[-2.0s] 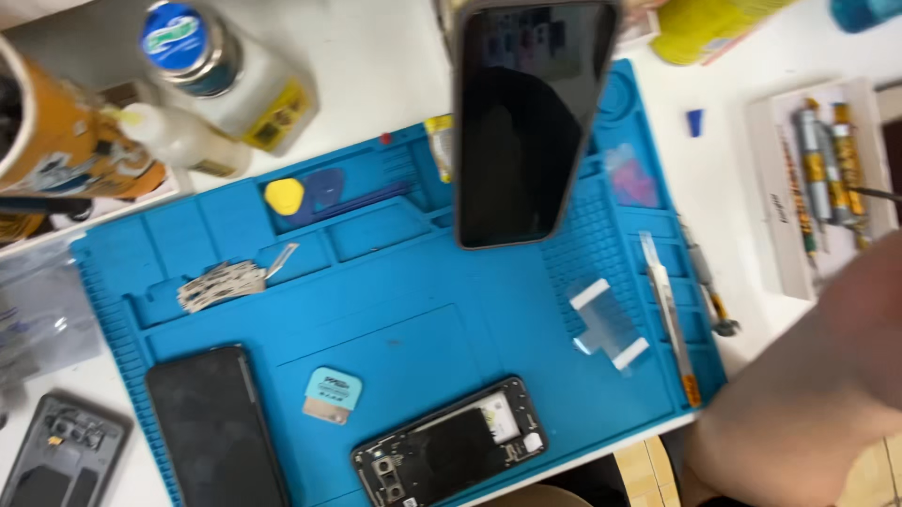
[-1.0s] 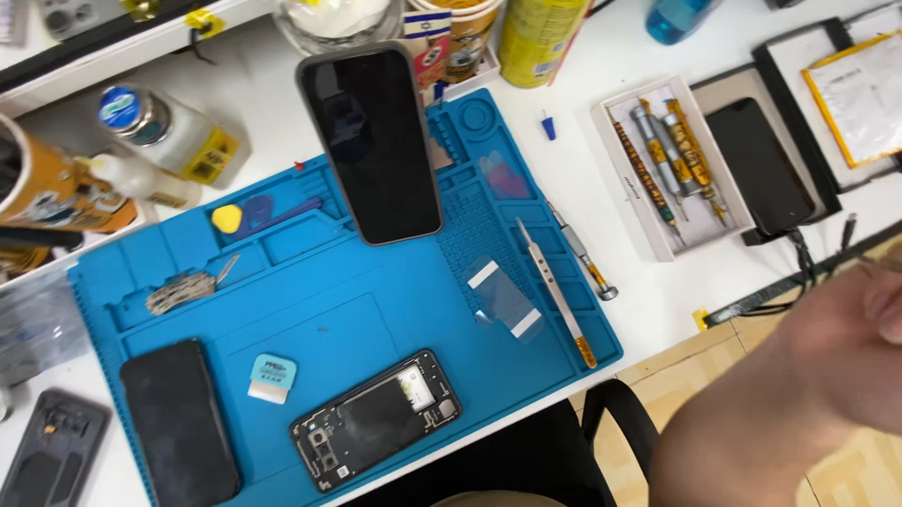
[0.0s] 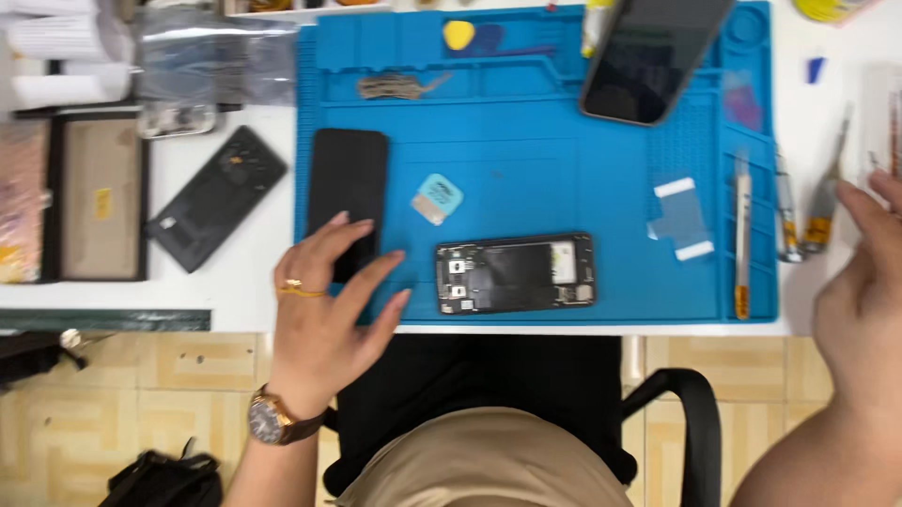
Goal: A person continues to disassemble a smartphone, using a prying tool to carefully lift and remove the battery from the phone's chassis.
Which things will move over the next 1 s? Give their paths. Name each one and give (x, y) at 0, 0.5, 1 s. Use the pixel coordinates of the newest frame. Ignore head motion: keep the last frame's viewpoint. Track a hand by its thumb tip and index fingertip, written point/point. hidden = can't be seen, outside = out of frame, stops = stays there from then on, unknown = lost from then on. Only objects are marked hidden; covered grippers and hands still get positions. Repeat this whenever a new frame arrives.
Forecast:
left hand: (401, 288)/(398, 260) (460, 331)/(430, 252) (343, 409)/(321, 310)

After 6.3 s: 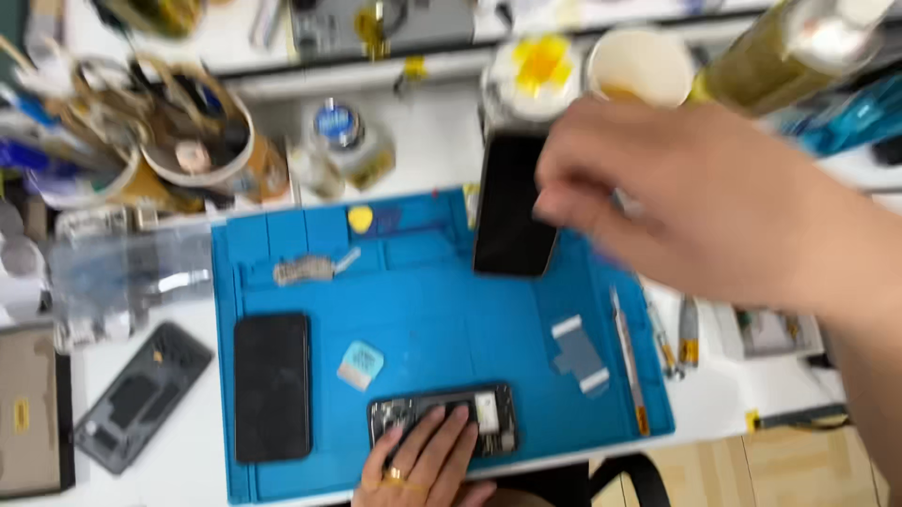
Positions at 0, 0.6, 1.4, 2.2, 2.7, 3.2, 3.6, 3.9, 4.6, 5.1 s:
grey and orange Phillips screwdriver: (688, 324) (688, 324) (688, 324) (688, 324) (711, 332) (574, 386) (568, 338) (570, 356) outside outside
left hand: (495, 487)/(477, 427) (507, 468)/(486, 405) (508, 470)/(487, 402) (504, 467)/(491, 408) (506, 470)/(489, 412) (489, 488)/(480, 430) (376, 437)/(362, 402) (368, 421)/(363, 398) (414, 475)/(421, 482) (427, 489)/(423, 468)
right hand: (553, 202)/(573, 202) (631, 346)/(654, 331) (676, 336)/(703, 332) (727, 291)/(742, 298) (734, 312)/(743, 308) (565, 339)/(571, 335) (552, 309)/(574, 302) (562, 331)/(585, 321) (552, 491)/(488, 483) (500, 504)/(517, 483)

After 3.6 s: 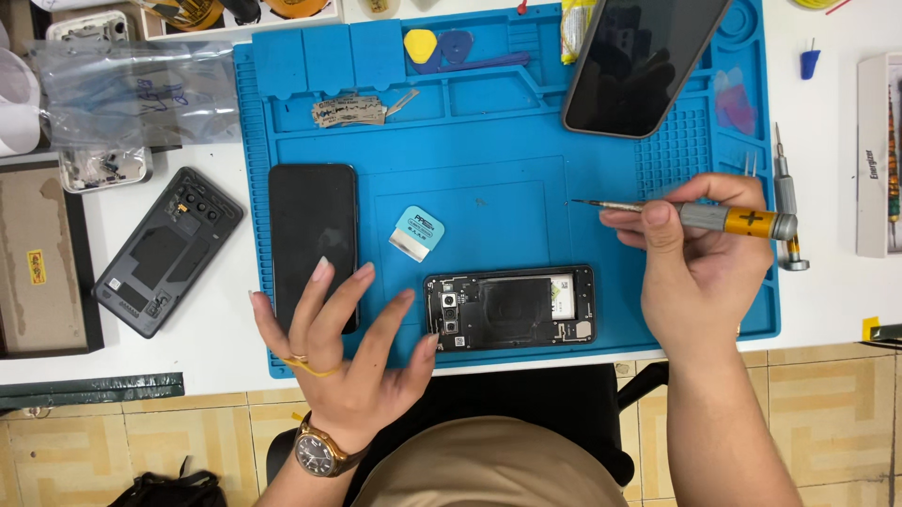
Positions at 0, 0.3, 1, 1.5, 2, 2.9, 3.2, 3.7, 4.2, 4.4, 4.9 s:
grey and orange Phillips screwdriver: (698, 217) (702, 237) (668, 445) (624, 432) (628, 395) (562, 372) (550, 357) (668, 309) (834, 241) (800, 190) (795, 206)
left hand: (431, 341)/(413, 304) (422, 322)/(415, 299) (484, 377)/(493, 384) (497, 394)/(491, 372) (384, 340)/(374, 308) (517, 415)/(495, 311) (517, 412)/(500, 311) (527, 409)/(518, 316) (519, 404)/(505, 317) (434, 391)/(407, 280) (331, 343)/(295, 282)
right hand: (654, 200)/(679, 196) (671, 222)/(692, 217) (640, 407)/(552, 400) (591, 411)/(609, 391) (585, 384)/(604, 357) (574, 418)/(603, 384) (577, 424)/(570, 348) (545, 383)/(583, 438) (834, 248)/(867, 236) (806, 209)/(840, 208) outside

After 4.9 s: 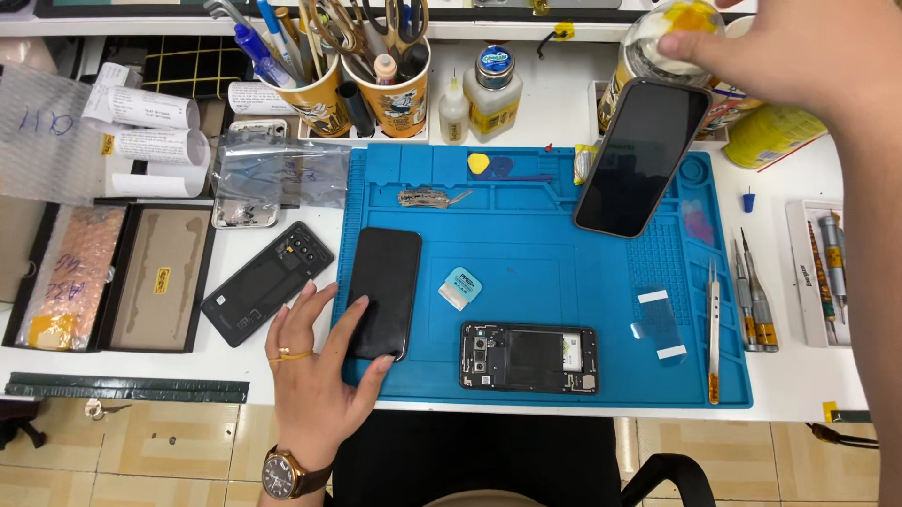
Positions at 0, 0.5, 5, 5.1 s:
left hand: (385, 354)/(365, 302) (383, 349)/(364, 306) (468, 390)/(463, 331) (467, 388)/(463, 330)
right hand: (676, 47)/(729, 16) (662, 60)/(734, 51) unknown

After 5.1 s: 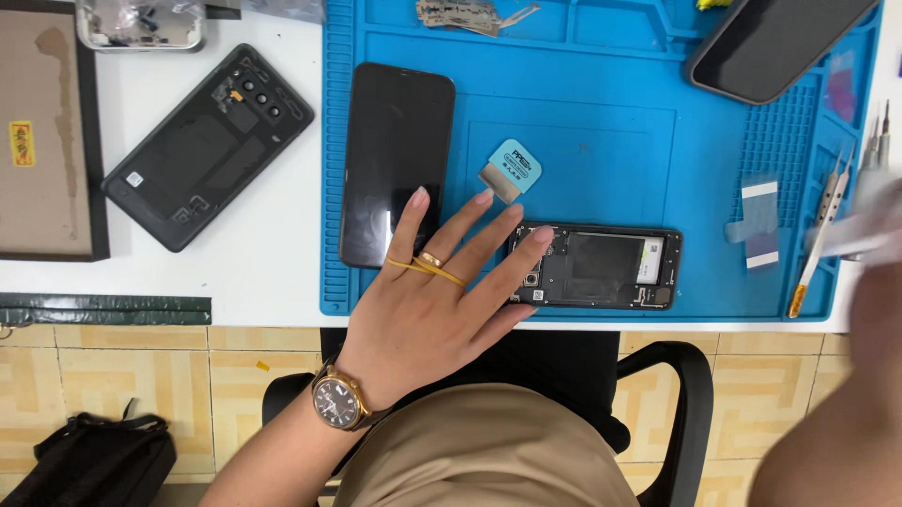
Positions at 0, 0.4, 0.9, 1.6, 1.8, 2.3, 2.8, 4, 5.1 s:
small white cleaning wipe: (848, 234) (603, 263) (580, 252) (616, 244) (613, 242) (591, 240) (617, 278) (562, 270) (563, 302)
left hand: (537, 305)/(546, 235) (544, 305)/(554, 234) (547, 303)/(552, 235) (548, 303)/(551, 236) (549, 302)/(551, 236) (551, 303)/(551, 235) (553, 303)/(551, 237) (556, 302)/(556, 234) (521, 280)/(543, 227)
right hand: (786, 249)/(786, 233) (602, 259)/(607, 255) (609, 248)/(580, 249) (644, 242)/(601, 244) (624, 240)/(620, 248) (591, 235)/(604, 255) (633, 278)/(607, 279) (579, 272)/(569, 279) (593, 294)/(574, 305)

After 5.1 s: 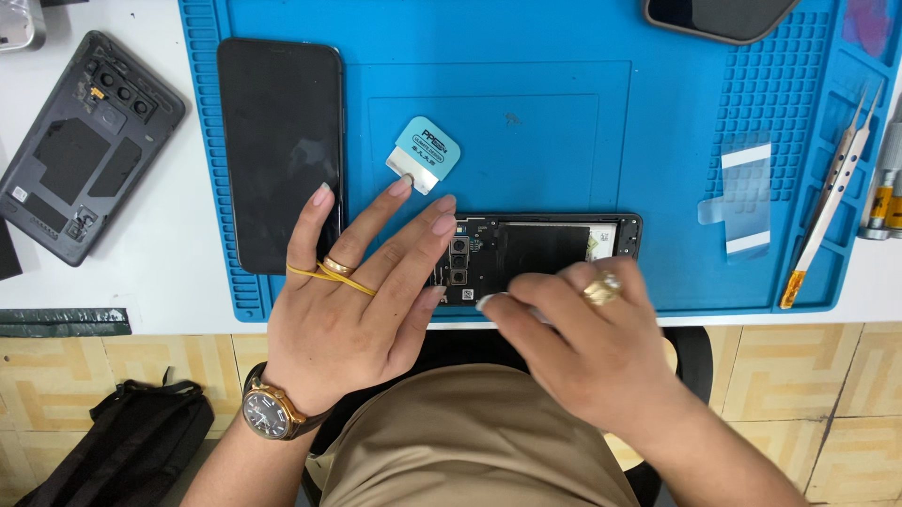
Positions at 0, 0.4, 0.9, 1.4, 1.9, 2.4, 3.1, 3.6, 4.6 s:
small white cleaning wipe: (488, 303) (471, 305) (513, 307) (489, 311) (433, 309) (597, 308) (612, 311) (449, 307) (449, 308)
left hand: (431, 283)/(449, 222) (393, 266)/(442, 219) (388, 268)/(435, 220) (376, 263)/(426, 215) (381, 265)/(424, 213) (380, 261)/(421, 213) (396, 267)/(423, 214) (387, 265)/(430, 215) (382, 273)/(432, 219)
right hand: (520, 294)/(502, 304) (506, 294)/(486, 303) (528, 293)/(520, 308) (506, 298)/(490, 309) (463, 304)/(454, 314) (602, 302)/(604, 308) (628, 312)/(618, 312) (475, 313)/(463, 308) (459, 293)/(462, 309)

